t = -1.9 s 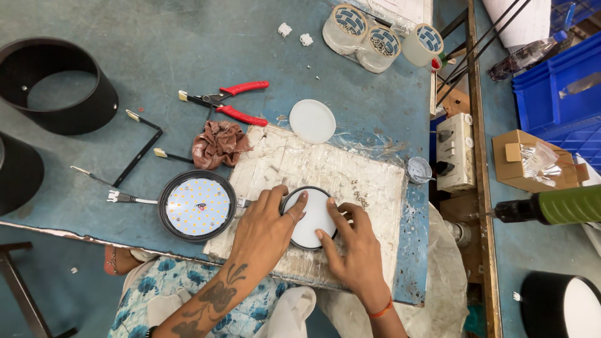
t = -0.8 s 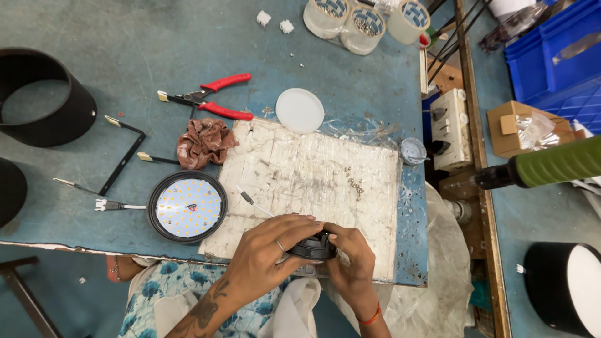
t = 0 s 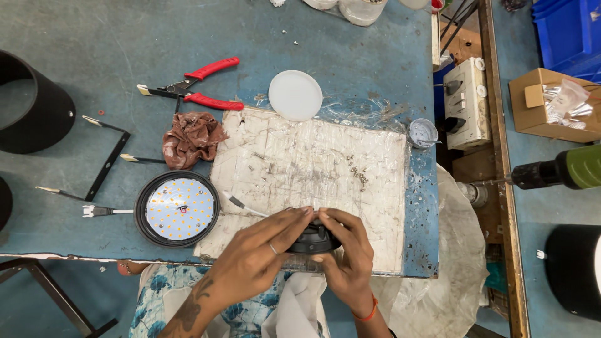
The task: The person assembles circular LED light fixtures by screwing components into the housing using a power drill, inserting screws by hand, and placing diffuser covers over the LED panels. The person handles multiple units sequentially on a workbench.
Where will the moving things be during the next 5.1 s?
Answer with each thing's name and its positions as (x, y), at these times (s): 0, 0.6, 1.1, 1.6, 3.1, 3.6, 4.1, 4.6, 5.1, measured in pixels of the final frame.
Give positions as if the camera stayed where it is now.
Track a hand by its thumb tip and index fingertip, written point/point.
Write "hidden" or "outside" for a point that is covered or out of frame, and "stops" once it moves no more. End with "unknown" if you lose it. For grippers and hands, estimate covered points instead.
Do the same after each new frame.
round black light fixture with white diffuser: (313, 238) (315, 236) (318, 244) (325, 244) (326, 250) (326, 252) (331, 240) (329, 243) (328, 227)
left hand: (295, 256)/(310, 210) (303, 254)/(312, 208) (297, 254)/(316, 219) (294, 252)/(322, 220) (306, 258)/(324, 231) (306, 260)/(322, 233) (304, 254)/(319, 230) (303, 254)/(317, 232) (309, 245)/(316, 213)
right hand: (310, 247)/(323, 216) (310, 241)/(323, 215) (307, 258)/(324, 225) (321, 254)/(334, 224) (322, 254)/(334, 231) (317, 263)/(336, 228) (316, 237)/(328, 203) (315, 240)/(324, 211) (355, 218)/(337, 191)

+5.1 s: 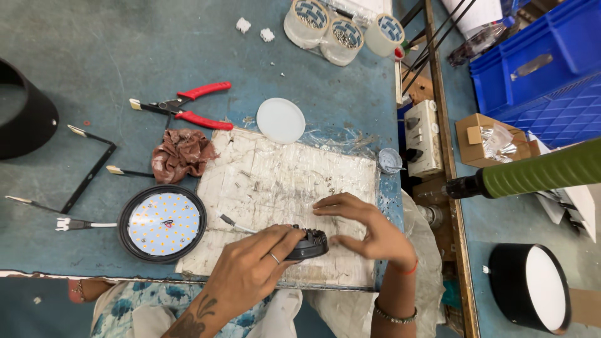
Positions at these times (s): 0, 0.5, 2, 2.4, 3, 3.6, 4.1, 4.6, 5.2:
round black light fixture with white diffuser: (308, 244) (306, 252) (307, 243) (308, 244) (308, 238) (306, 233) stops
green electric screwdriver: (531, 174) (531, 174) (531, 174) (531, 174) (531, 174) (531, 174) (553, 153) (547, 226) (526, 221)
left hand: (289, 262)/(297, 230) (286, 272)/(306, 248) (288, 259)/(300, 229) (291, 257)/(303, 230) (291, 253)/(307, 229) (288, 252)/(303, 236) (299, 250)/(301, 237) stops
right hand: (332, 237)/(317, 211) (301, 171)/(296, 163) (315, 253)/(324, 238) (315, 257)/(320, 248) (334, 259)/(320, 246) (357, 251)/(364, 236) outside/(549, 141) outside outside/(537, 204)

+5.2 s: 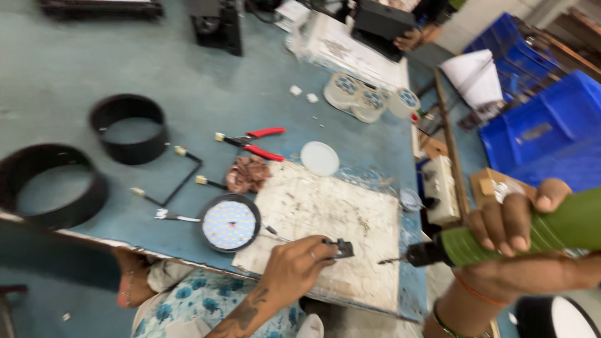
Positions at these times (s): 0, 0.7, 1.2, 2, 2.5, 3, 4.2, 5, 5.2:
round black light fixture with white diffuser: (337, 250) (338, 253) (338, 254) (338, 260) (338, 256) (342, 258) (332, 242) (324, 240) (321, 238)
green electric screwdriver: (521, 235) (514, 228) (506, 223) (490, 235) (490, 238) (456, 243) (506, 230) (492, 220) (499, 214)
left hand: (331, 264)/(332, 251) (325, 265)/(330, 251) (325, 266)/(331, 256) (328, 270)/(329, 248) (332, 265)/(331, 244) (331, 266)/(337, 241) (330, 255)/(330, 231) (323, 248)/(320, 223) (317, 240)/(320, 217)
right hand: outside/(534, 228) (585, 269)/(471, 228) (577, 267)/(466, 227) (587, 292)/(459, 237) (575, 303)/(452, 239) (508, 267)/(455, 233) (565, 261)/(489, 221) (511, 199)/(476, 193) (496, 201)/(465, 189)

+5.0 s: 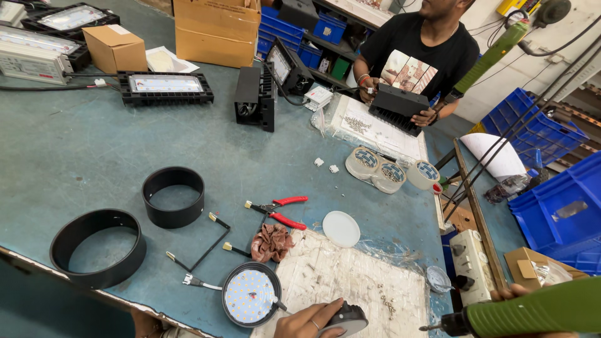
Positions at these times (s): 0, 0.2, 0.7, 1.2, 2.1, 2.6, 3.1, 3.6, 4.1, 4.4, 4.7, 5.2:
round black light fixture with white diffuser: (345, 321) (342, 319) (338, 309) (364, 304) (340, 337) outside outside outside outside outside outside outside
green electric screwdriver: (535, 313) (541, 306) (558, 302) stops
left hand: (344, 330)/(340, 300) (337, 321)/(340, 293) (346, 293)/(349, 270) (348, 285)/(358, 277) outside/(337, 310) outside/(343, 337) outside outside outside outside/(348, 335) outside/(347, 330) outside/(354, 334)
right hand: (555, 285)/(513, 276) (538, 288)/(499, 270) (400, 287)/(395, 268) (361, 302)/(364, 273) outside/(357, 326) outside outside (378, 297)/(375, 289) (373, 294)/(372, 288) outside outside outside

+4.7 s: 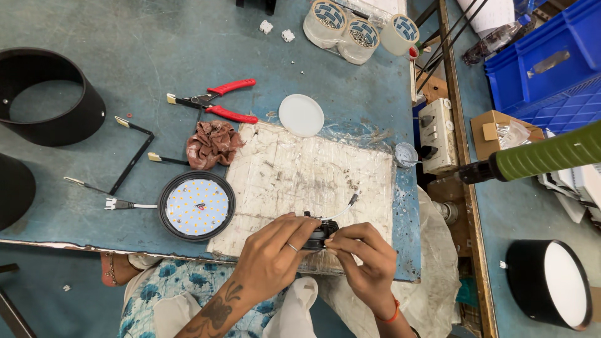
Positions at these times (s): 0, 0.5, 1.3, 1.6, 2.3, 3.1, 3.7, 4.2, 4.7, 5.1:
round black light fixture with white diffuser: (316, 234) (322, 233) (325, 232) (323, 226) (321, 222) stops
green electric screwdriver: (539, 158) (539, 158) (539, 158) (539, 158) (539, 158) (557, 183) (534, 208) (532, 205) (525, 206) (523, 206)
small silver screw: (326, 241) (330, 240) (332, 237) (332, 232) (328, 227) (327, 221) (332, 221) stops
left hand: (300, 246)/(314, 218) (311, 246)/(321, 219) (311, 243)/(326, 215) (311, 240)/(326, 225) (306, 239)/(322, 226) (315, 230)/(320, 219) (308, 230)/(322, 218) stops
right hand: (332, 246)/(331, 238) (332, 243)/(335, 237) (347, 242)/(337, 236) (340, 243)/(335, 233) (439, 250)/(460, 228) outside outside/(471, 198) outside/(454, 195) (595, 248)/(452, 195) (600, 249)/(453, 194)

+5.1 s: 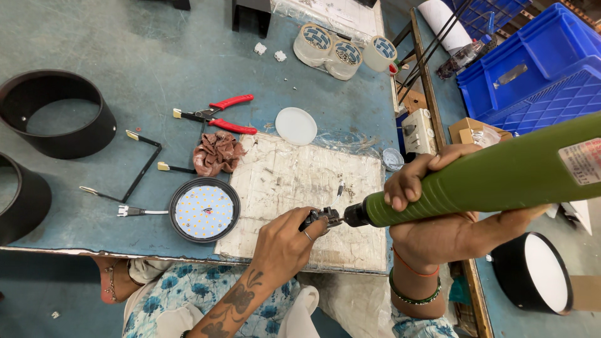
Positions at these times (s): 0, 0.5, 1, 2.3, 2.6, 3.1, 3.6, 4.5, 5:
round black light fixture with white diffuser: (320, 220) (321, 221) (331, 225) (326, 222) (322, 222) (318, 222) (322, 219) (302, 214) (337, 217)
green electric screwdriver: (488, 178) (485, 185) (489, 181) (508, 191) (493, 186) (487, 204) (477, 200) (523, 168) (523, 168)
left hand: (307, 233)/(322, 222) (320, 232)/(314, 217) (331, 236)/(327, 222) (321, 232)/(318, 212) (320, 233)/(314, 213) (317, 232)/(308, 215) (319, 229)/(311, 213) (284, 207)/(284, 195) (280, 235)/(274, 210)
right hand: (556, 215)/(435, 181) (552, 224)/(419, 183) (554, 221)/(425, 183) (558, 228)/(433, 190) (548, 225)/(427, 187) (562, 252)/(429, 194) (547, 245)/(429, 196) (463, 221)/(492, 213) (350, 218)/(349, 210)

